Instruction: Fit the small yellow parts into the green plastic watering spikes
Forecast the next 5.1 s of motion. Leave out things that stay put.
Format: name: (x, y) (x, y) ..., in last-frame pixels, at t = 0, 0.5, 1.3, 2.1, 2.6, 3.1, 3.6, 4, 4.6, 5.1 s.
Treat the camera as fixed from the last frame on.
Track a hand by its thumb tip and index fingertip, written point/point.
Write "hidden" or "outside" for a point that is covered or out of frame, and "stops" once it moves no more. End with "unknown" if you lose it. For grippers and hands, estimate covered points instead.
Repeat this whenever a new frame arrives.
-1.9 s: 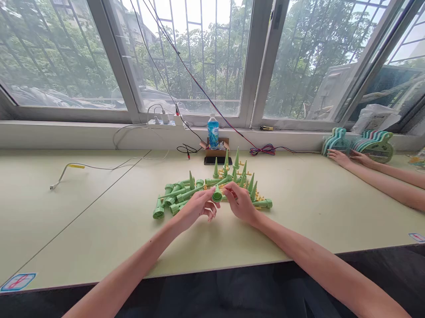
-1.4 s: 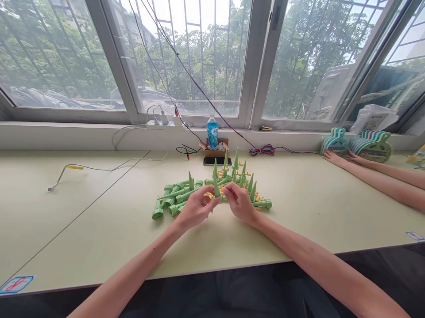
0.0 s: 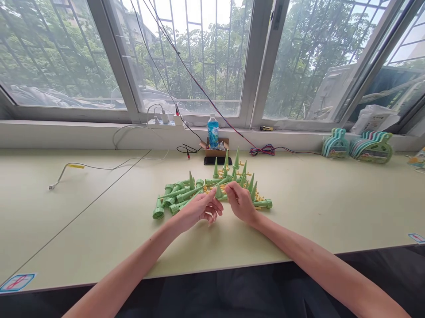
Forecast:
left hand: (218, 187)/(223, 212) (219, 189)/(223, 210) (223, 198)/(218, 204) (222, 203)/(220, 192) (221, 198)/(220, 191) (216, 185)/(221, 206) (217, 188)/(223, 203) (222, 195)/(218, 202) (223, 201)/(222, 200) (221, 197)/(223, 192)

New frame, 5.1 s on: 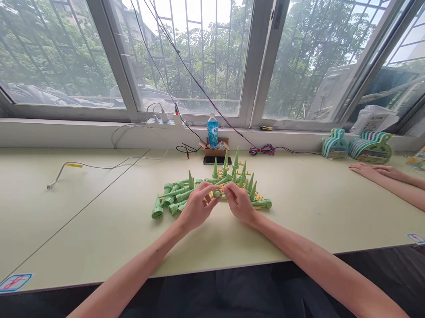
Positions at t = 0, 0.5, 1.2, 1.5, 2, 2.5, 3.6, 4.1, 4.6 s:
left hand: (220, 196)/(223, 192) (218, 186)/(220, 202) (221, 193)/(217, 206) (222, 196)/(215, 205) (220, 198)/(219, 195) (220, 199)/(218, 193) (213, 185)/(221, 213) (213, 186)/(224, 211) (218, 192)/(223, 206)

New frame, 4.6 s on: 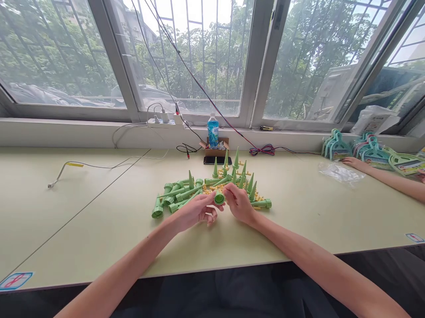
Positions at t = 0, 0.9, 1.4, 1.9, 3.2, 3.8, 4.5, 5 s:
left hand: (218, 192)/(223, 206) (219, 200)/(217, 204) (220, 195)/(219, 189) (220, 190)/(222, 206) (222, 200)/(216, 203) (216, 197)/(221, 193) (219, 190)/(222, 200) (220, 194)/(217, 203)

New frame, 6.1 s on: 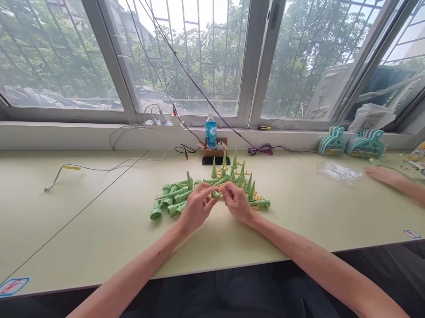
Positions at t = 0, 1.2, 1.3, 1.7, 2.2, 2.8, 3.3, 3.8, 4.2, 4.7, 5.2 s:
left hand: (218, 197)/(222, 192) (219, 195)/(216, 207) (221, 198)/(216, 207) (221, 199)/(217, 203) (215, 199)/(222, 195) (216, 188)/(219, 203) (217, 194)/(217, 200) (219, 196)/(216, 205) (221, 198)/(218, 207) (222, 198)/(212, 209) (223, 201)/(215, 210)

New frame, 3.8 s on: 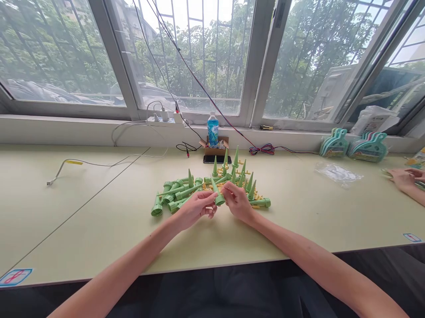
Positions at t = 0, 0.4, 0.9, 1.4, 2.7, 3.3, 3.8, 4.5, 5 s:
green plastic watering spike: (218, 193) (217, 192) (217, 192) (218, 192) (218, 187) (217, 186) (217, 186) (215, 201) (213, 209)
small yellow valve part: (220, 190) (220, 192) (221, 190) (221, 190) (218, 197) (217, 198) (217, 198) (220, 206) (219, 212)
left hand: (219, 194)/(216, 203) (222, 196)/(218, 205) (222, 196)/(212, 207) (223, 199)/(216, 208) (220, 193)/(221, 202) (220, 194)/(219, 203) (220, 193)/(221, 202) (218, 201)/(216, 192) (213, 205)/(215, 201)
right hand: (222, 190)/(227, 197) (221, 190)/(227, 197) (221, 189)/(226, 197) (221, 189)/(225, 197) (214, 202)/(222, 204) (213, 203)/(221, 204) (213, 202)/(220, 203) (225, 185)/(224, 191) (223, 186)/(223, 194)

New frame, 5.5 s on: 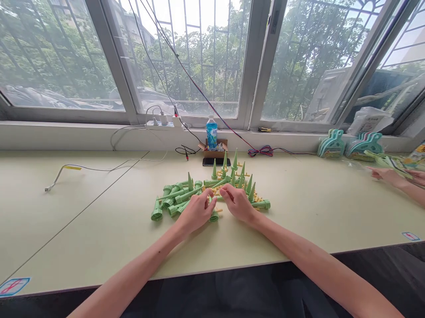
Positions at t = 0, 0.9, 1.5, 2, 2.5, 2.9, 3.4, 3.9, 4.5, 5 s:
left hand: (216, 199)/(215, 202) (206, 198)/(209, 197) (204, 199)/(207, 204) (204, 194)/(208, 194) (215, 190)/(214, 192) (218, 192)/(213, 194) (218, 192)/(215, 196) (219, 193)/(217, 198) (217, 193)/(215, 198) (212, 190)/(211, 195)
right hand: (222, 190)/(221, 198) (221, 191)/(221, 196) (221, 192)/(221, 197) (221, 192)/(221, 197) (219, 193)/(219, 197) (216, 198)/(217, 198) (216, 197)/(217, 197) (219, 194)/(216, 195) stops

